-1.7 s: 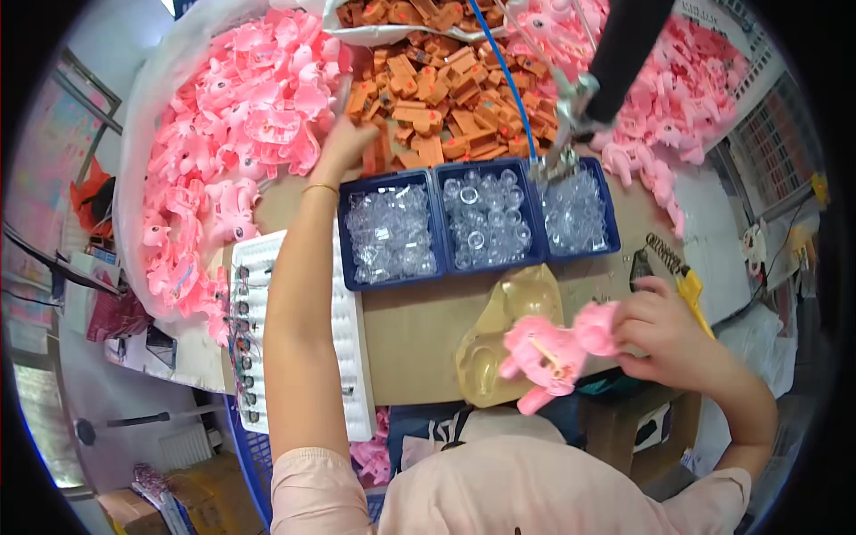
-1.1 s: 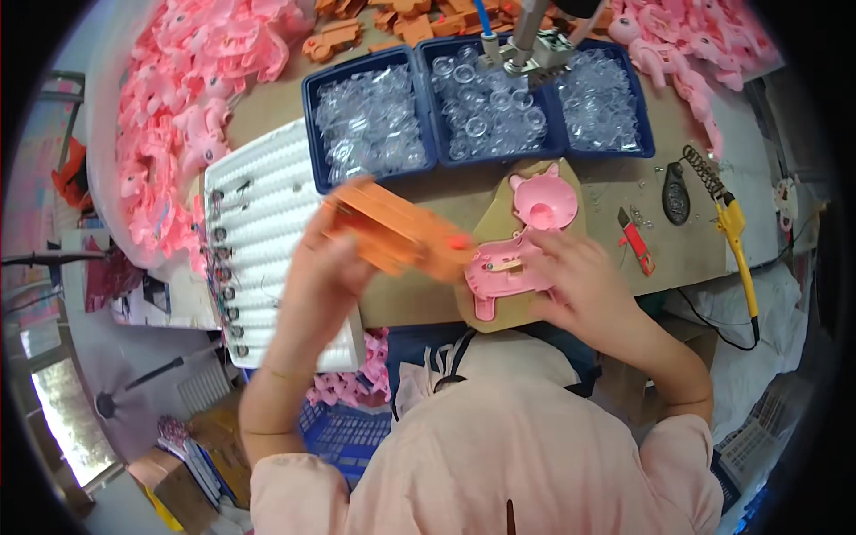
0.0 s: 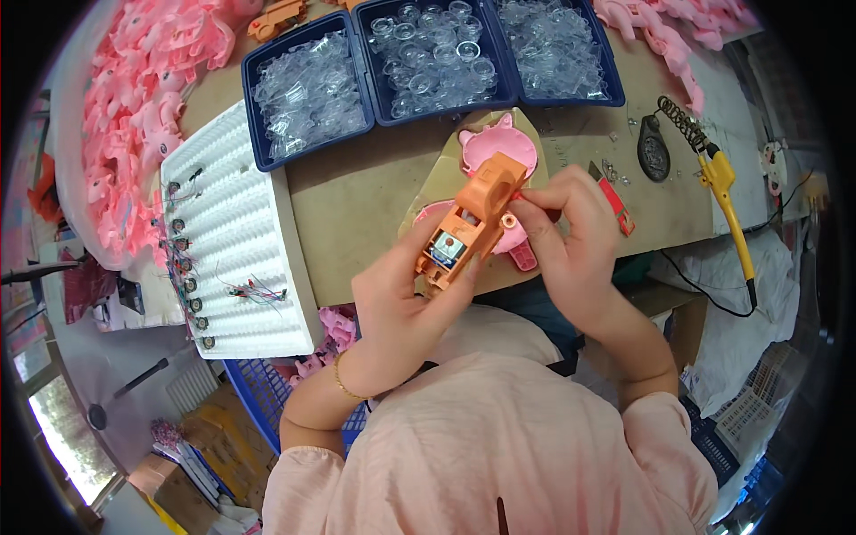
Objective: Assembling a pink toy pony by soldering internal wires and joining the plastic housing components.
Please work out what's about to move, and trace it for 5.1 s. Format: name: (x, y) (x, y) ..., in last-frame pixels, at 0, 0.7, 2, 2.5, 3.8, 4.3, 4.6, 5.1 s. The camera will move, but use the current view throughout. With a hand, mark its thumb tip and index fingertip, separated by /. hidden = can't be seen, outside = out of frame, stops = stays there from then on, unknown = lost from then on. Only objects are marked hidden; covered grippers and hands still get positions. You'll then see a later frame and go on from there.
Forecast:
orange motor gearbox: (471, 219) (466, 290) (475, 220) stops
wire harness with speaker: (251, 290) (251, 290) (209, 305) (293, 277) (361, 232) (361, 219) (366, 222) (335, 241)
left hand: (470, 267)/(450, 212) (445, 318)/(462, 259) (231, 305)/(246, 299) (336, 313)/(314, 266) (385, 260)/(388, 246) (367, 232)/(372, 206) (364, 246)/(345, 208) (396, 255)/(381, 212)
right hand: (507, 214)/(524, 207) (522, 297)/(515, 239) (503, 251)/(486, 246) (468, 294)/(447, 289) (443, 171)/(438, 147) (507, 222)/(513, 201) (466, 238)/(466, 205) (414, 225)/(393, 196)

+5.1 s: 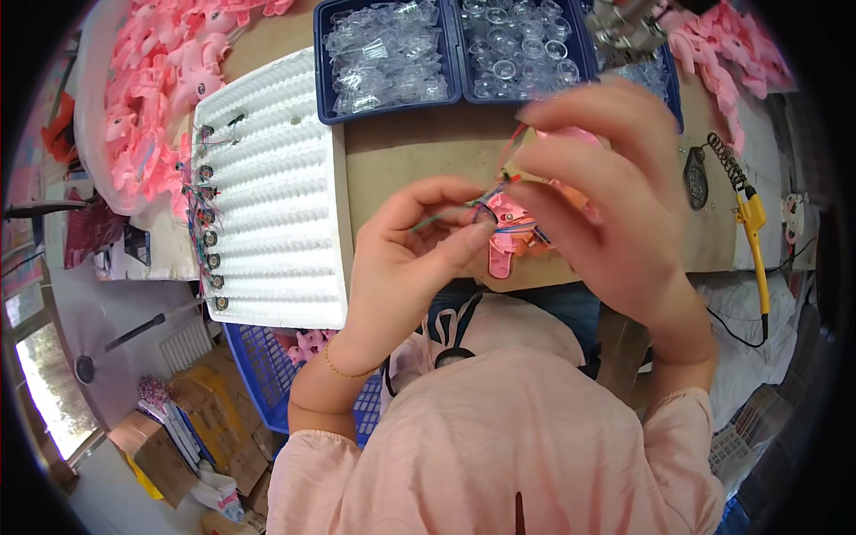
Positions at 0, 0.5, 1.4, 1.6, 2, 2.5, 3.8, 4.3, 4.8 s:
wire harness with speaker: (488, 203) (472, 222) (487, 251) (486, 242) (502, 280) (512, 255) (472, 266) (480, 262) (477, 326)
left hand: (484, 234)/(471, 187) (460, 224)/(461, 195) (487, 274)/(468, 178) (488, 264)/(457, 177) (487, 308)/(489, 219) (500, 265)/(495, 230) (466, 262)/(454, 187) (476, 263)/(470, 230) (451, 310)/(443, 303)
right hand: (525, 207)/(529, 172) (500, 314)/(501, 283) (511, 256)/(512, 250) (515, 243)/(512, 244) (508, 207)/(499, 219) (519, 271)/(520, 235) (499, 269)/(498, 250) (555, 202)/(547, 210) (459, 232)/(447, 202)

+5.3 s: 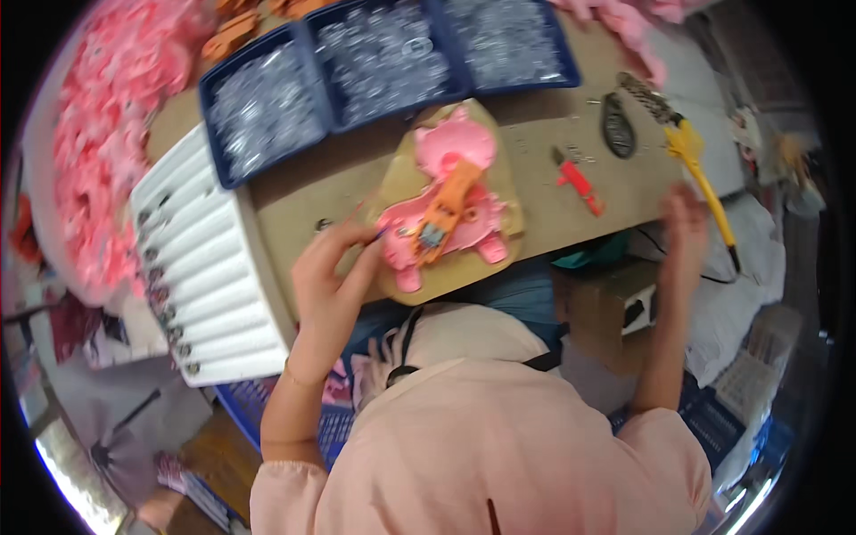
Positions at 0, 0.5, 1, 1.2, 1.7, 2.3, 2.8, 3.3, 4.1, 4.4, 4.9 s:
wire harness with speaker: (350, 230) (361, 241) (369, 243) (365, 244) (372, 244) (369, 244) (370, 242) (368, 241) (376, 241) (385, 232) (393, 222)
yellow soldering gun: (685, 144) (710, 178) (674, 211) (660, 214) (556, 327) (537, 322) (533, 321) (562, 316) (574, 293) (554, 297) (544, 304)
left hand: (373, 245)/(367, 231) (402, 267)/(401, 252) (421, 281)/(423, 269) (436, 272)/(434, 263) (443, 257)/(437, 261) (443, 258)/(436, 259) (447, 258)/(437, 261) (443, 261)/(436, 262) (432, 252)/(428, 244) stops
right hand: (673, 201)/(677, 186) (720, 183)/(731, 166) (708, 229)/(711, 198) (699, 236)/(705, 202) (589, 363)/(584, 309) (561, 355)/(542, 308) (549, 352)/(553, 326) (573, 356)/(580, 302) (597, 367)/(636, 299) (573, 350)/(603, 300) (577, 346)/(573, 299)

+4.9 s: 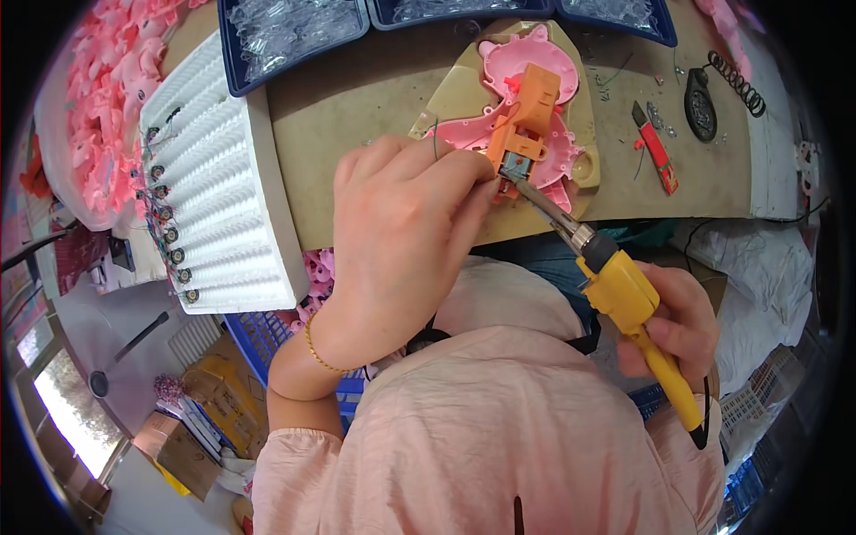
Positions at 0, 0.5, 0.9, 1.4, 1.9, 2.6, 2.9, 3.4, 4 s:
wire harness with speaker: (436, 144) (454, 185) (455, 190) (451, 193) (446, 164) (444, 171) (444, 171) (435, 152) (426, 197)
yellow soldering gun: (621, 290) (671, 273) (689, 249) (686, 248) (667, 276) (626, 298) (607, 306) (658, 278) (705, 243)
left hand: (479, 189)/(475, 178) (462, 168)/(460, 119) (454, 153)/(457, 132) (431, 168)/(465, 131) (492, 207)/(497, 189) (494, 203)/(493, 191) (494, 203)/(492, 195) (494, 204)/(495, 184) (397, 120)/(396, 120)
right hand: (628, 342)/(640, 287) (653, 370)/(709, 294) (697, 312)/(722, 253) (691, 309)/(717, 252) (657, 342)/(706, 281) (606, 358)/(666, 323) (593, 367)/(614, 298) (641, 351)/(702, 295) (707, 298)/(735, 256)

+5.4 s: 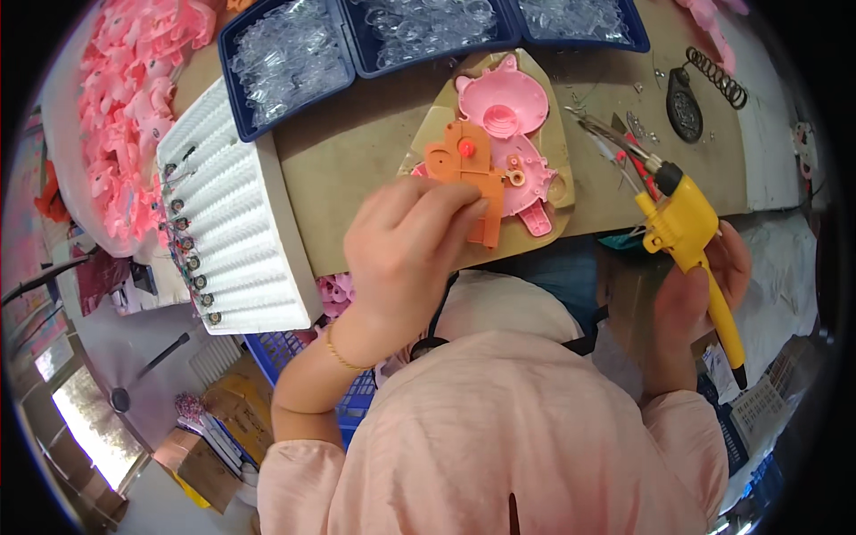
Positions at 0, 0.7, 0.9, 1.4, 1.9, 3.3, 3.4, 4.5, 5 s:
orange motor gearbox: (467, 177) (467, 177) (467, 177) (467, 177) (467, 177) (471, 191) (468, 184) (494, 225) (494, 225)
wire harness with speaker: (435, 201) (386, 221) (387, 221) (387, 220) (387, 219) (429, 230) (424, 222) (428, 143) (430, 145)
yellow soldering gun: (682, 222) (610, 290) (608, 289) (603, 298) (613, 291) (754, 139) stops
left hand: (472, 208)/(465, 200) (488, 192)/(479, 194) (489, 193)/(480, 195) unknown
right hand: (699, 275)/(722, 221) (597, 351)/(648, 310) (593, 348)/(638, 310) (594, 344)/(599, 283) (602, 334)/(615, 283) (480, 159)/(470, 143) (482, 153)/(471, 137) (462, 213)/(438, 190) (452, 205)/(437, 188)

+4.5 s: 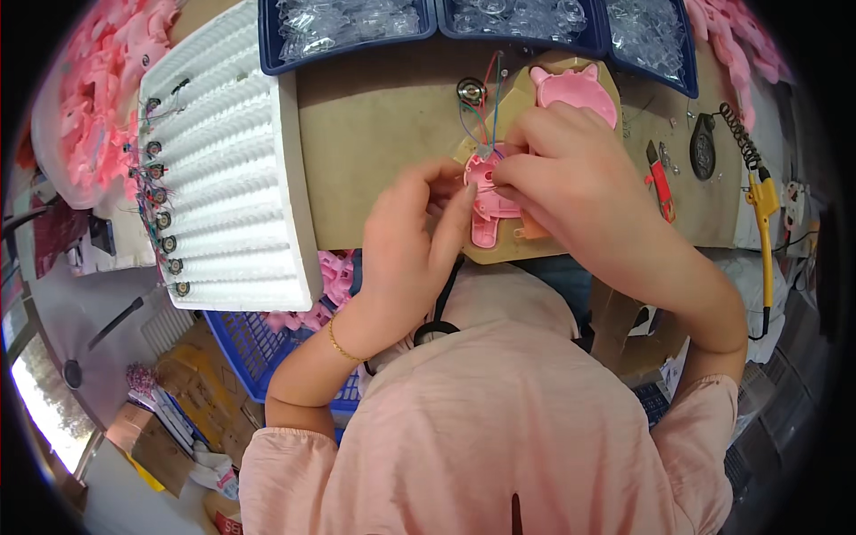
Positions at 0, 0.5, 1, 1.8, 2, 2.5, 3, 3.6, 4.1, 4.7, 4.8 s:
orange motor gearbox: (538, 221) (538, 221) (538, 221) (538, 221) (538, 221) (555, 199) (512, 251) stops
wire harness with speaker: (484, 123) (478, 126) (480, 123) (470, 138) (465, 108) (472, 116) (495, 106) (468, 119) (498, 136) (488, 131) (489, 133)
left hand: (477, 201)/(462, 176) (468, 191)/(457, 186) (455, 221)/(476, 188) (454, 235)/(465, 183) (451, 238)/(467, 185) (477, 127)/(457, 116) (499, 139)/(498, 129) (464, 119)/(448, 116) (500, 120)/(490, 93) (434, 108)/(426, 104) (436, 108)/(433, 100)
right hand: (522, 205)/(509, 176) (508, 193)/(500, 173) (505, 183)/(507, 177) (484, 176)/(468, 143) (489, 171)/(478, 150) (606, 192)/(605, 166) (566, 209)/(555, 175) (590, 152)/(588, 140) (565, 105)/(566, 89) (576, 105)/(568, 88) (569, 110)/(565, 95)

